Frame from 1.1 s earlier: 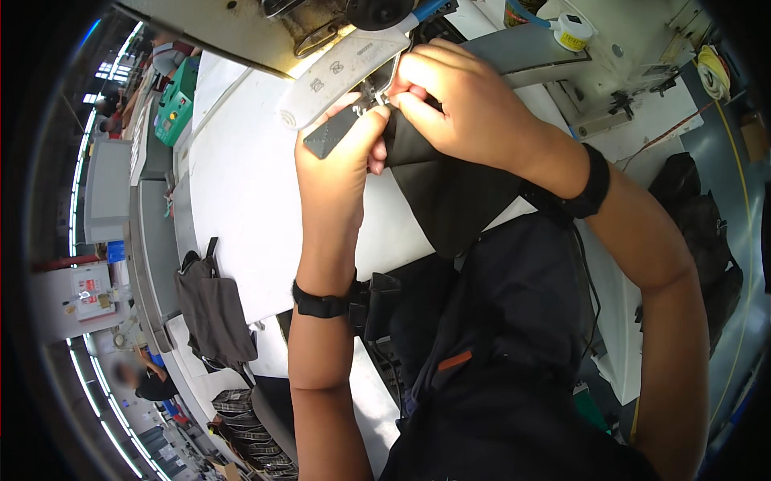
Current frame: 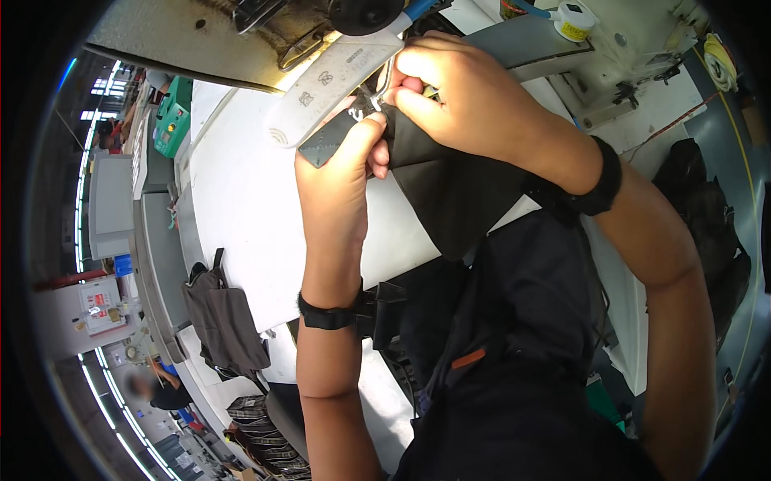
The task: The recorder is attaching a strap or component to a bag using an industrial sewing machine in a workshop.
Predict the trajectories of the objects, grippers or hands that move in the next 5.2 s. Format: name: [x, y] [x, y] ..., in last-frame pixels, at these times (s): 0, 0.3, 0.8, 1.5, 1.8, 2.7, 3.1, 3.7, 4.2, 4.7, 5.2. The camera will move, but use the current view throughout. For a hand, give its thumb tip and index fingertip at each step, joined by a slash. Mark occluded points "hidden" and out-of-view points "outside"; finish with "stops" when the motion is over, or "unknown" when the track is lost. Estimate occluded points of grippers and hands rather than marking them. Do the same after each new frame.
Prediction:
dark olive zippered bag with strap tab: [443, 171] [445, 170] [449, 170] [446, 173] [443, 172] [439, 186] [452, 170] [464, 176] [470, 187] [474, 176] [468, 170]
left hand: [381, 118]/[372, 101] [381, 117]/[380, 109] [381, 117]/[385, 112] [384, 119]/[372, 105] [384, 117]/[376, 105] [359, 118]/[353, 97] [368, 117]/[358, 99] [410, 117]/[368, 99] [407, 114]/[373, 96] [400, 120]/[375, 104] [403, 122]/[386, 115]
right hand: [396, 93]/[403, 86] [405, 90]/[408, 89] [402, 93]/[405, 92] [401, 94]/[405, 93] [403, 92]/[407, 92] [425, 135]/[438, 111] [441, 101]/[439, 88] [444, 99]/[451, 90] [448, 116]/[408, 106] [445, 122]/[401, 119] [450, 108]/[399, 122]

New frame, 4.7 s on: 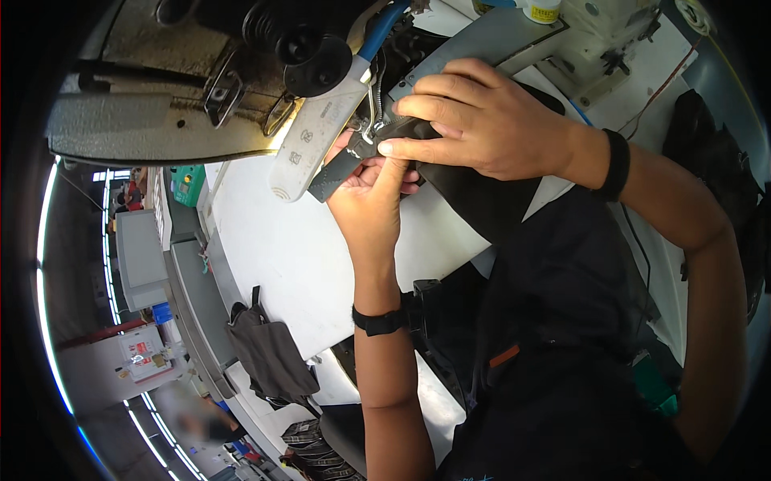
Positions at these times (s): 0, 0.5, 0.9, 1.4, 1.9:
left hand: [398, 142]/[372, 131] [401, 144]/[385, 140] [371, 148]/[385, 152] [371, 150]/[369, 144] [380, 144]/[380, 147]
right hand: [441, 135]/[397, 142] [442, 121]/[396, 146] [441, 118]/[396, 144] [403, 109]/[419, 102] [368, 106]/[393, 98]

